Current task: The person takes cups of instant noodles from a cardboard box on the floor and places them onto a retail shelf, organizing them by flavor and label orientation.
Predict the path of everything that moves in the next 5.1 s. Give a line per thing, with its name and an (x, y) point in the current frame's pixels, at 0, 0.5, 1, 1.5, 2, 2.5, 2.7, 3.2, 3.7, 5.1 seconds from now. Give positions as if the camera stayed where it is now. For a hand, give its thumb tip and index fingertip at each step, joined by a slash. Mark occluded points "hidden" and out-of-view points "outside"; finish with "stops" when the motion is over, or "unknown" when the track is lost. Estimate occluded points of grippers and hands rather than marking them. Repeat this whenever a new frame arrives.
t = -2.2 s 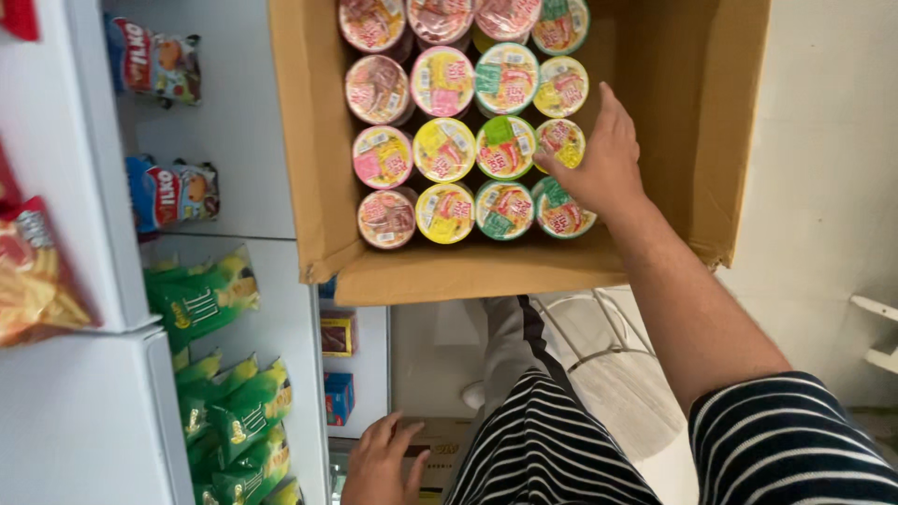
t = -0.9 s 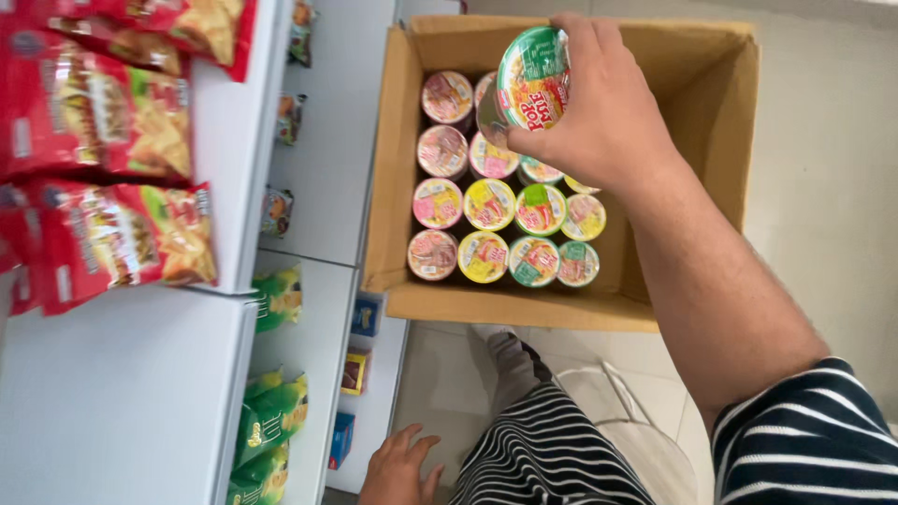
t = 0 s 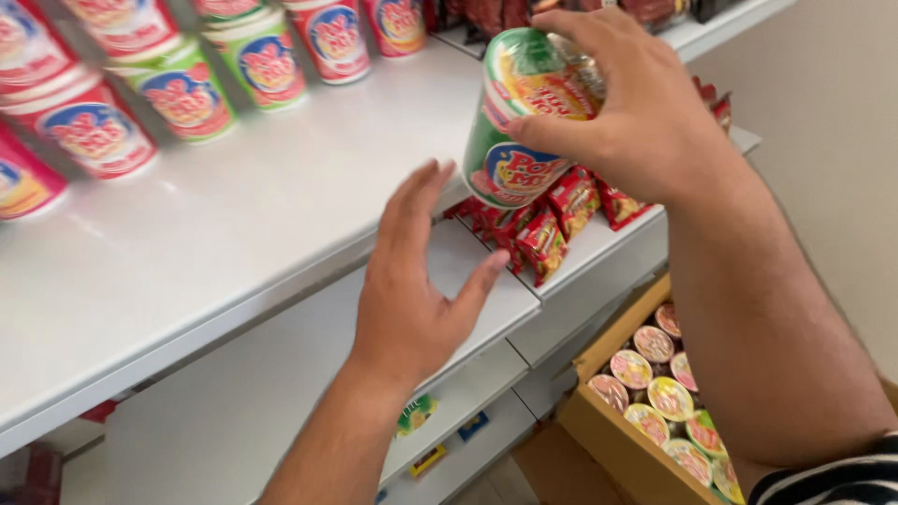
green Pop Mie noodle cup: (530, 119) (112, 180) (41, 143) (38, 117) (35, 106) (52, 97) (55, 105) outside outside outside
left hand: (500, 252)/(449, 166) (196, 205)/(62, 143) (26, 143)/outside outside/(1, 117) outside (51, 138)/outside (66, 141)/outside outside (20, 433)/outside (11, 424)/outside
right hand: (518, 129)/(536, 21) (92, 163)/(120, 19) (83, 152)/(82, 66) (74, 148)/(94, 39) (116, 119)/(124, 42) (166, 109)/(144, 86) (151, 104)/(140, 93) outside outside outside

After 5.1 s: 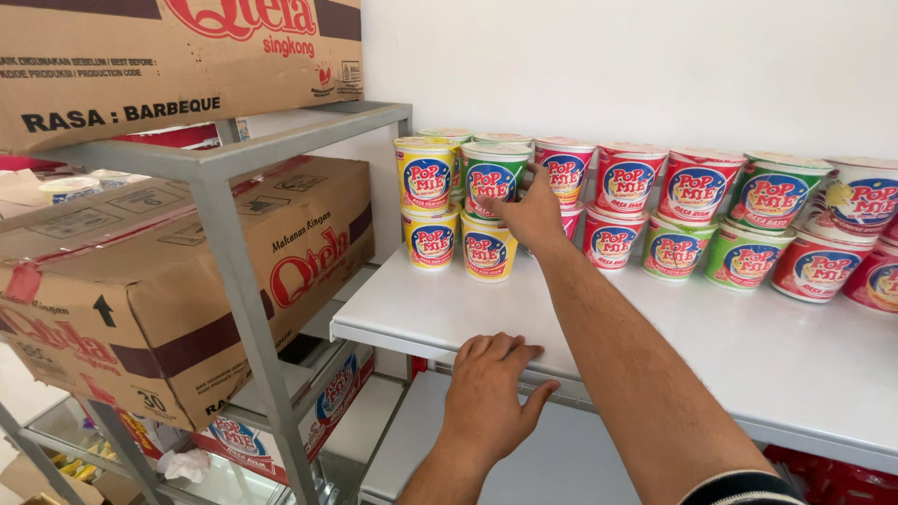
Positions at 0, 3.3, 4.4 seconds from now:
green Pop Mie noodle cup: (494, 180) hidden (512, 181)
white and maroon Pop Mie noodle cup: hidden outside (803, 333)
left hand: (555, 382)/(541, 351) outside (838, 406)/(739, 284)
right hand: (478, 198)/(523, 167) outside (795, 354)/(882, 265)

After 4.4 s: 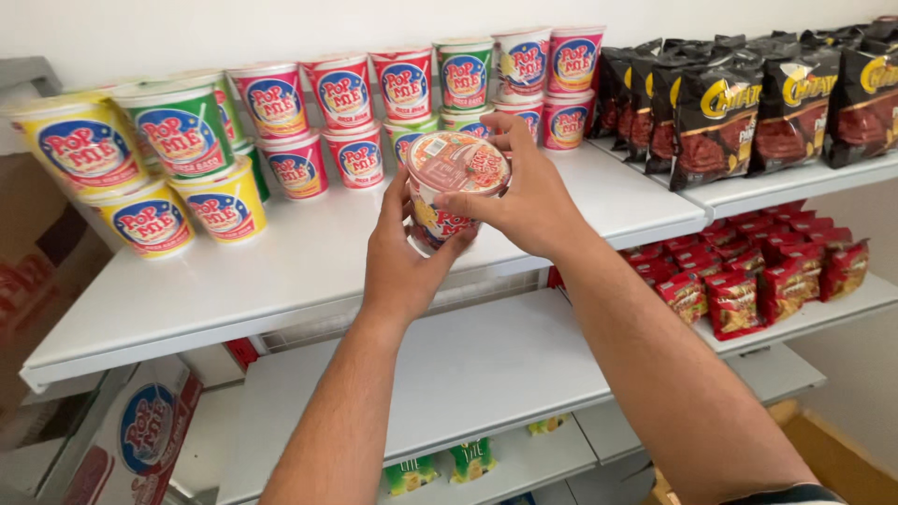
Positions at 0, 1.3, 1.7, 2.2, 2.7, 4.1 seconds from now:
white and maroon Pop Mie noodle cup: (452, 189) (385, 151) (387, 148) (404, 141) (410, 164) (295, 188)
left hand: (482, 234)/(408, 166) (348, 163)/(365, 147) (371, 157)/(348, 138) (387, 165)/(347, 131) (380, 187)/(357, 139) (329, 298)/(327, 296)
right hand: (443, 207)/(483, 119) (410, 186)/(434, 129) (422, 178)/(431, 132) (456, 167)/(432, 147) (407, 211)/(442, 145) (293, 215)/(325, 166)

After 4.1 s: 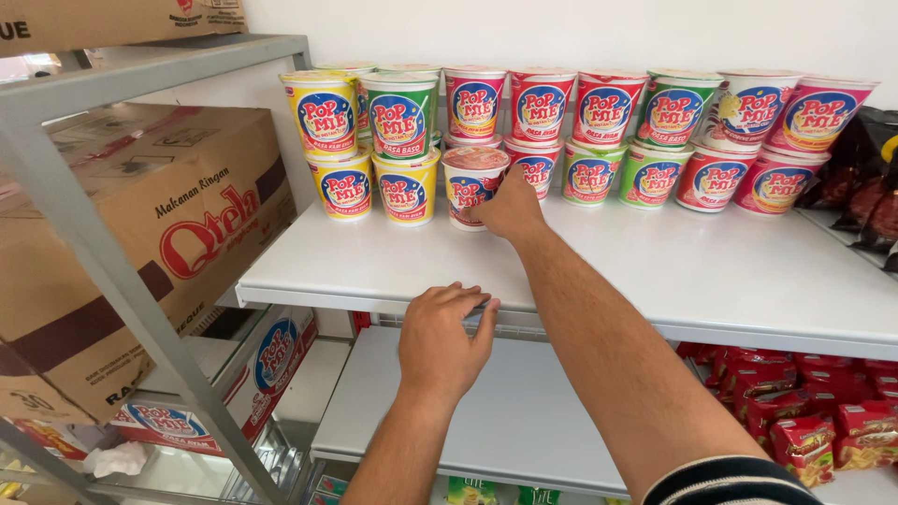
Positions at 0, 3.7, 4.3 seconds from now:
left hand: (493, 303)/(488, 299) outside (850, 460)/(856, 406)
right hand: (466, 212)/(506, 172) outside outside

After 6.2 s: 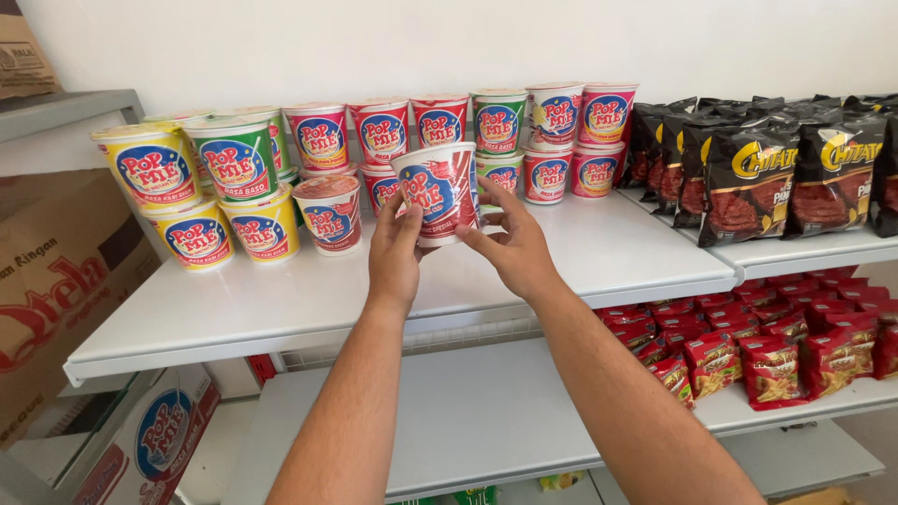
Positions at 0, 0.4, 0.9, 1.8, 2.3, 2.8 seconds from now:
white and maroon Pop Mie noodle cup: (439, 194) (456, 188) (466, 192) (298, 152) (288, 147) (287, 142)
left hand: (416, 202)/(407, 187) (435, 206)/(409, 180) (451, 216)/(415, 180) (375, 308)/(373, 312) (372, 307)/(370, 310) (376, 303)/(373, 305)
right hand: (455, 231)/(482, 179) (463, 226)/(483, 183) (471, 219)/(478, 191) (316, 192)/(373, 135) (303, 185)/(359, 131) (303, 182)/(353, 135)

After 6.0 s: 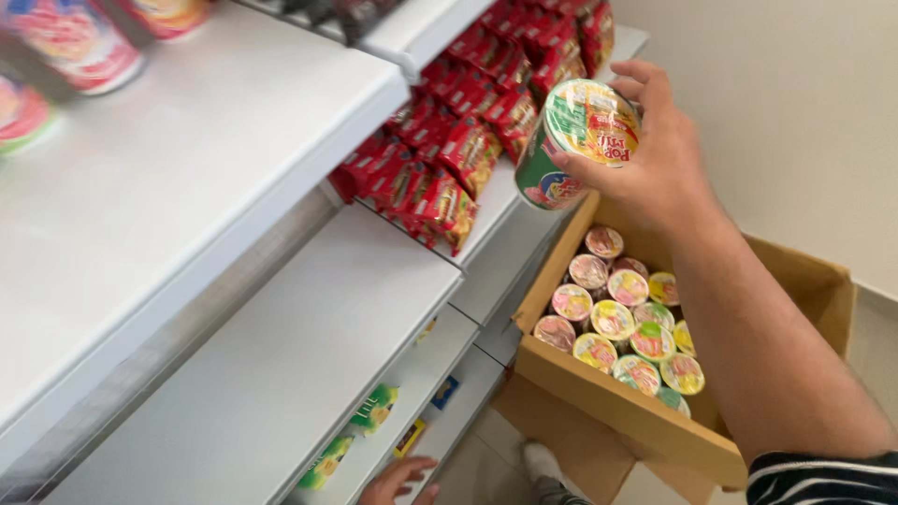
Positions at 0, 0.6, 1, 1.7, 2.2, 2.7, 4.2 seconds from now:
green Pop Mie noodle cup: (577, 142) outside outside outside outside outside outside
left hand: (435, 478)/(435, 450) outside outside outside outside outside outside
right hand: (560, 162)/(613, 73) outside outside outside outside outside outside

